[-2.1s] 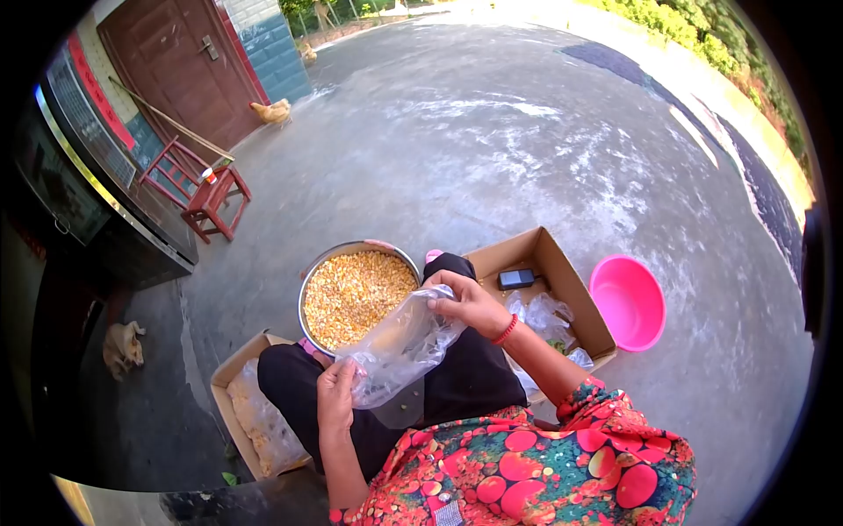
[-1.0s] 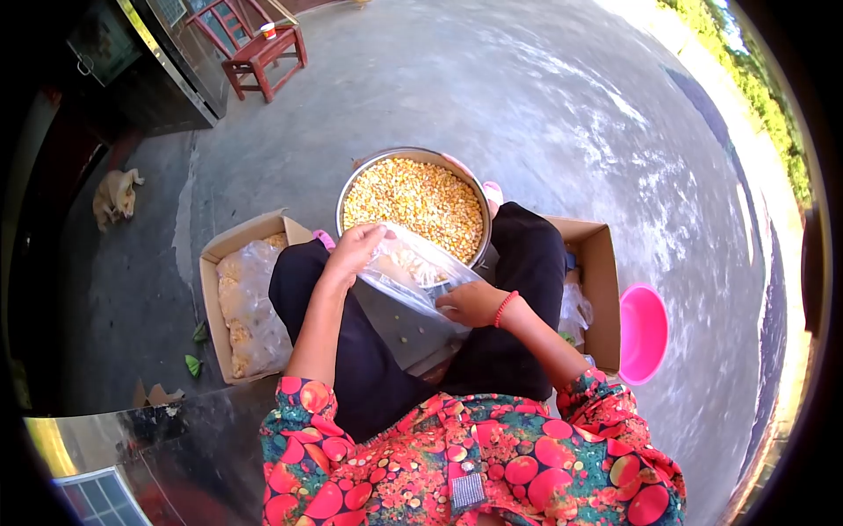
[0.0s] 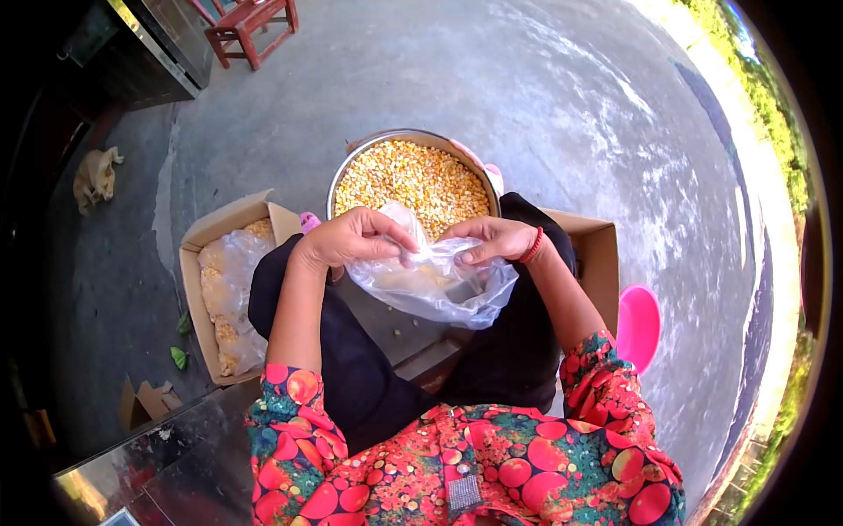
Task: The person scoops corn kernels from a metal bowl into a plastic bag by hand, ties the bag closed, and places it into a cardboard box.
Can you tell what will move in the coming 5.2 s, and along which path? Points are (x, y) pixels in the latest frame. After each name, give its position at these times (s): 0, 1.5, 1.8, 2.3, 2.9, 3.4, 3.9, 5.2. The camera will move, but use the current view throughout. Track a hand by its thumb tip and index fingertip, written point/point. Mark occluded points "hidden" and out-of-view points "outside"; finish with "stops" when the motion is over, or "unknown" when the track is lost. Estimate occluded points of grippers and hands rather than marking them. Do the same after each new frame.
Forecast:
clear plastic bag: (432, 279) (404, 211) (423, 233) (415, 250) (408, 262) (408, 255) (420, 250) (420, 247)
left hand: (396, 254)/(415, 246) (343, 197)/(355, 179) (378, 218)/(392, 204) (383, 234)/(379, 222) (374, 230)/(375, 226) (381, 232)/(385, 223) (392, 267)/(386, 215) (390, 259)/(384, 211)
right hand: (462, 259)/(436, 251) (446, 184)/(434, 169) (463, 180)/(449, 183) (422, 237)/(411, 218) (417, 249)/(405, 233) (422, 238)/(408, 226) (432, 199)/(436, 179) (450, 195)/(447, 179)

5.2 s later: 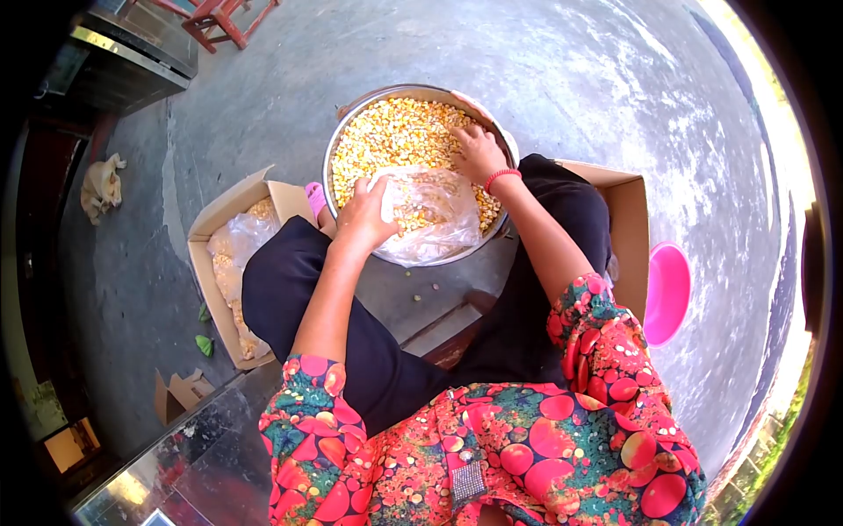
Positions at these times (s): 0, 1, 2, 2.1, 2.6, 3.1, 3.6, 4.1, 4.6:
left hand: (394, 230)/(383, 178) (373, 207)/(371, 169) (377, 206)/(372, 171) (378, 206)/(372, 171) (368, 202)/(368, 165) (361, 195)/(363, 162) stops
right hand: (456, 153)/(452, 135) (405, 200)/(397, 203) (432, 127)/(424, 132) (416, 140)/(406, 146) (460, 143)/(452, 134) (449, 155)/(450, 156) (403, 194)/(394, 189) (460, 170)/(455, 152) (445, 128)/(436, 138)

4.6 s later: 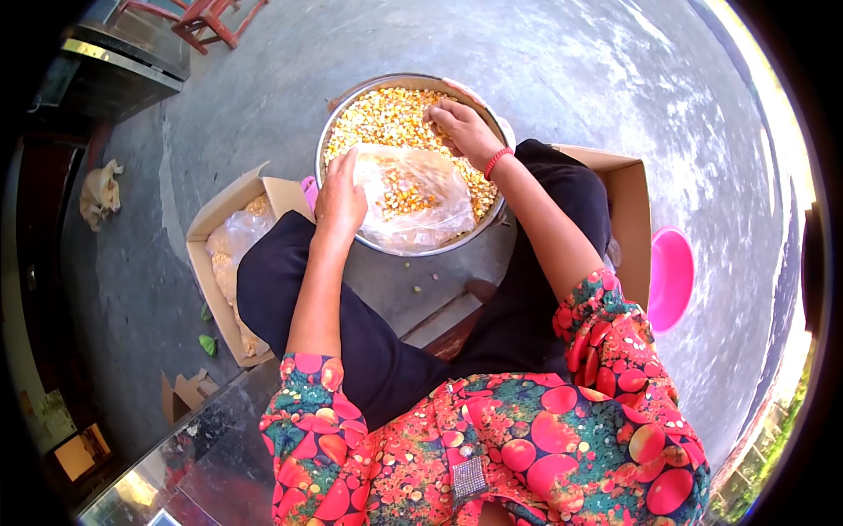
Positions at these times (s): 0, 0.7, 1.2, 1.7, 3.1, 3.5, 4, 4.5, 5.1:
clear plastic bag: (410, 197) (405, 194) (399, 192) (402, 190) (406, 190) (402, 197) (401, 200) (401, 202) (391, 185)
left hand: (355, 186)/(353, 149) (350, 186)/(345, 157) (350, 174)/(338, 147) (347, 168)/(339, 158) (362, 168)/(365, 140) (396, 217)/(378, 150) unknown
right hand: (435, 115)/(426, 125) (448, 121)/(441, 119) (452, 163)/(440, 149) (412, 107)/(403, 116) (458, 132)/(446, 122) (443, 167)/(446, 151) (418, 97)/(410, 111) (420, 178)/(413, 177) (456, 173)/(456, 159)

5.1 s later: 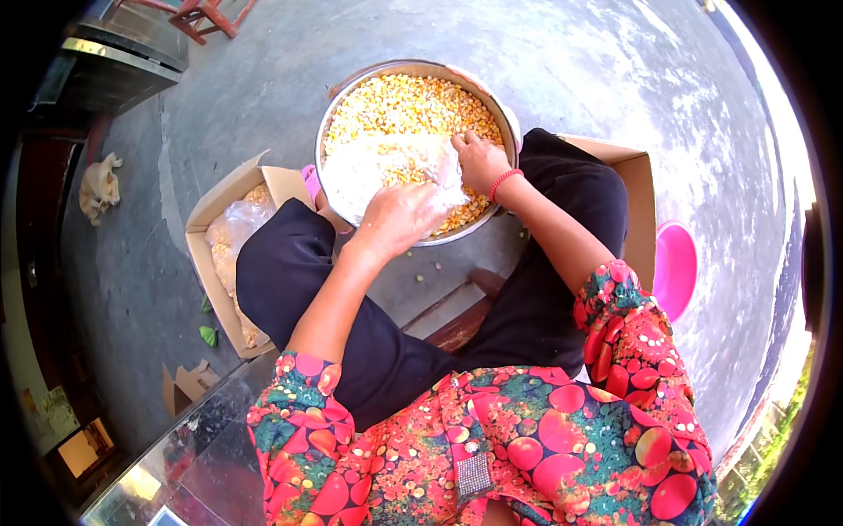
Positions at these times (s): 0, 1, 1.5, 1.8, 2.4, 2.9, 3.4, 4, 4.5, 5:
clear plastic bag: (394, 174) (393, 184) (393, 183) (411, 191) (409, 201) (406, 189) stops
left hand: (436, 209)/(432, 188) (437, 237)/(449, 200) (432, 241)/(444, 210) (407, 187)/(404, 154) (359, 173)/(324, 136) (346, 177)/(323, 143) (340, 165)/(331, 156) (342, 167)/(333, 151) (342, 174)/(333, 157) (348, 168)/(336, 160)
right hand: (460, 162)/(460, 147) (406, 172)/(400, 173) (433, 149)/(429, 130) (446, 142)/(450, 143) (389, 185)/(379, 183) (461, 146)/(456, 129) (454, 120)/(456, 131) (394, 168)/(390, 168) (457, 154)/(448, 142) (440, 102)/(432, 111)

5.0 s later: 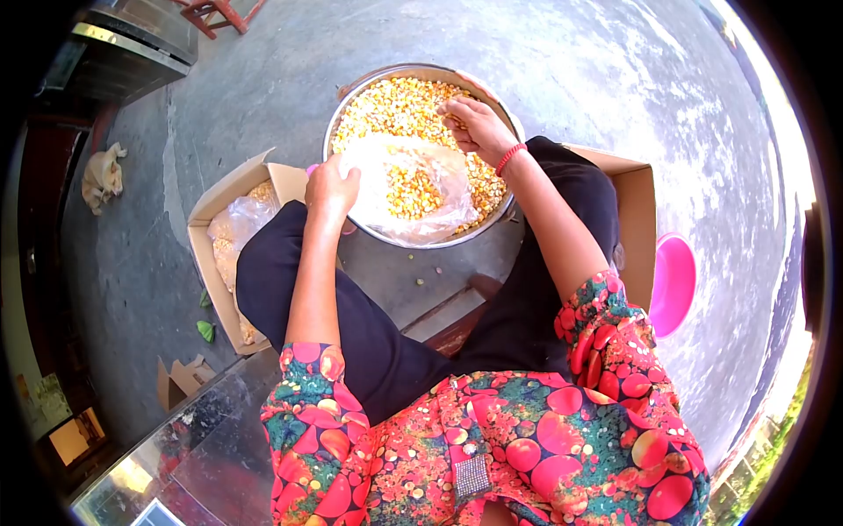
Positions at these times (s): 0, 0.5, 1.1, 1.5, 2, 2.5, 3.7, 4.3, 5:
left hand: (355, 169)/(342, 160) (355, 168)/(343, 161) (366, 171)/(355, 157) (367, 174)/(353, 153) (371, 173)/(357, 156) (375, 175)/(363, 163) stops
right hand: (449, 107)/(441, 116) (404, 158)/(398, 159) (436, 129)/(433, 125) (434, 112)/(432, 121) (405, 175)/(402, 174) (455, 140)/(450, 127) (465, 133)/(462, 130) (444, 123)/(436, 130) (439, 132)/(432, 131)

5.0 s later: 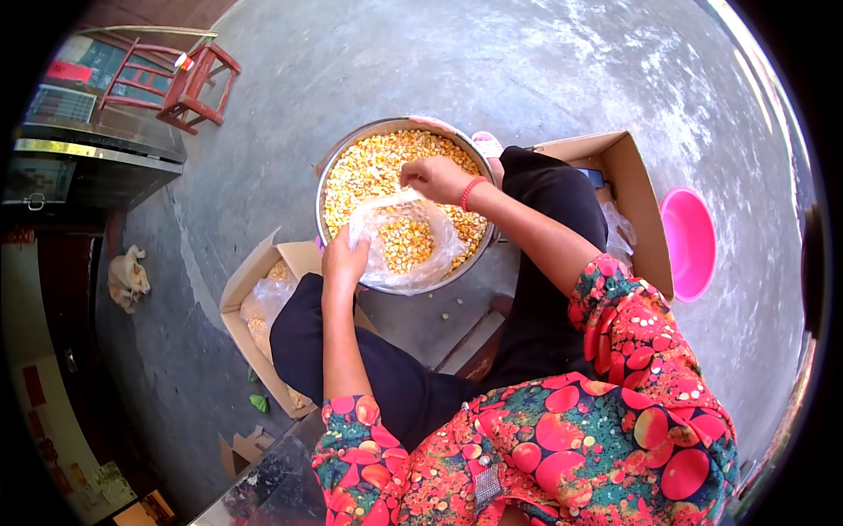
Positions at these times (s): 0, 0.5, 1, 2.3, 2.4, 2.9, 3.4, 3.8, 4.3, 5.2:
left hand: (365, 238)/(354, 226) (358, 228)/(347, 210) (355, 227)/(349, 215) (347, 233)/(344, 223) stops
right hand: (408, 183)/(403, 183) (428, 197)/(425, 193) (383, 222)/(380, 226) (431, 193)/(428, 190) (424, 185)/(423, 186) (377, 209)/(368, 212) (438, 188)/(436, 180) (425, 188)/(426, 197) (373, 216)/(371, 227) (431, 191)/(430, 195)

